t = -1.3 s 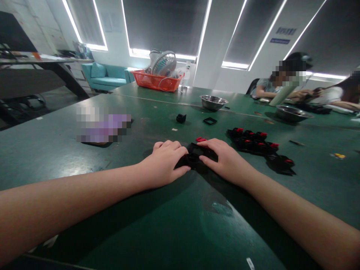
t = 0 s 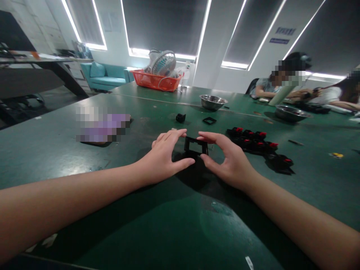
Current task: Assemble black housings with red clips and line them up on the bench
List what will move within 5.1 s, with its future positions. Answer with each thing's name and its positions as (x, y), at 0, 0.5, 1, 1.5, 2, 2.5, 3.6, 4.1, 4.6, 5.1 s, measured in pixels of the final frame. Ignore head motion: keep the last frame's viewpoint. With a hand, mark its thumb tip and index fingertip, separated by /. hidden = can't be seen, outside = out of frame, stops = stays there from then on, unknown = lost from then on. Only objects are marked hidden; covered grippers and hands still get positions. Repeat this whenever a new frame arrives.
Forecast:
black rectangular plastic frame: (196, 146) (193, 152) stops
left hand: (189, 159)/(187, 133) (187, 161)/(188, 145) (187, 161)/(187, 148) stops
right hand: (203, 155)/(198, 134) (201, 161)/(193, 139) (200, 162)/(192, 141) unknown

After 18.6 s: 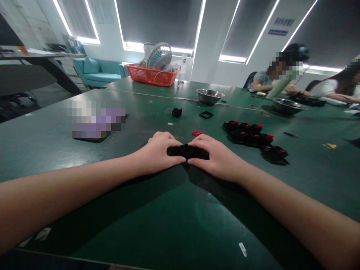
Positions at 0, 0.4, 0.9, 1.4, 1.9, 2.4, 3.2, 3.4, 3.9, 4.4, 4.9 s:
black rectangular plastic frame: (186, 151) (186, 152) (186, 152) (186, 152) (186, 152) (186, 153) (185, 151) (186, 150) (187, 145) (185, 137) (189, 143)
black plastic housing: (186, 150) (186, 150) (186, 150) (186, 150) (186, 150) (186, 150) (185, 150) (186, 150) (185, 149) (183, 143) (186, 149)
left hand: (184, 159)/(183, 150) (184, 159)/(183, 151) (184, 159)/(183, 151) (184, 159)/(183, 151) (184, 159)/(183, 151) (183, 159)/(183, 151) (179, 158)/(183, 147) (178, 158)/(184, 146) (173, 151)/(187, 142) (172, 146)/(186, 135) (174, 148)/(188, 142)
right hand: (189, 160)/(185, 151) (188, 161)/(185, 152) (188, 161)/(185, 153) (188, 161)/(186, 153) (188, 160)/(186, 152) (188, 161)/(185, 152) (208, 148)/(218, 148) (208, 147)/(219, 149) (203, 148)/(203, 147) (201, 148)/(198, 140) (194, 153)/(186, 146)

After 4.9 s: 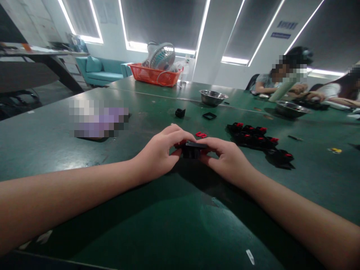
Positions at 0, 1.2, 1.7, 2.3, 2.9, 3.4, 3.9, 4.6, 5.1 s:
black rectangular plastic frame: (195, 146) (201, 159) (201, 159) (198, 159) (196, 160) (195, 161) (200, 148) (196, 143) (193, 148)
black plastic housing: (192, 151) (200, 159) (200, 158) (198, 157) (196, 158) (195, 160) (199, 153) (196, 147) (194, 151)
left hand: (179, 150)/(195, 144) (185, 152)/(200, 154) (179, 149)/(188, 152) (197, 155)/(196, 152) (194, 153)/(196, 155) (191, 144)/(191, 157) (187, 148)/(197, 140) (186, 150)/(193, 136) (179, 154)/(191, 144)
right hand: (199, 155)/(191, 148) (207, 157)/(200, 155) (208, 155)/(201, 151) (206, 156)/(197, 154) (205, 157)/(199, 157) (203, 158)/(198, 161) (208, 155)/(205, 155) (204, 152)/(202, 155) (206, 143)/(209, 152)

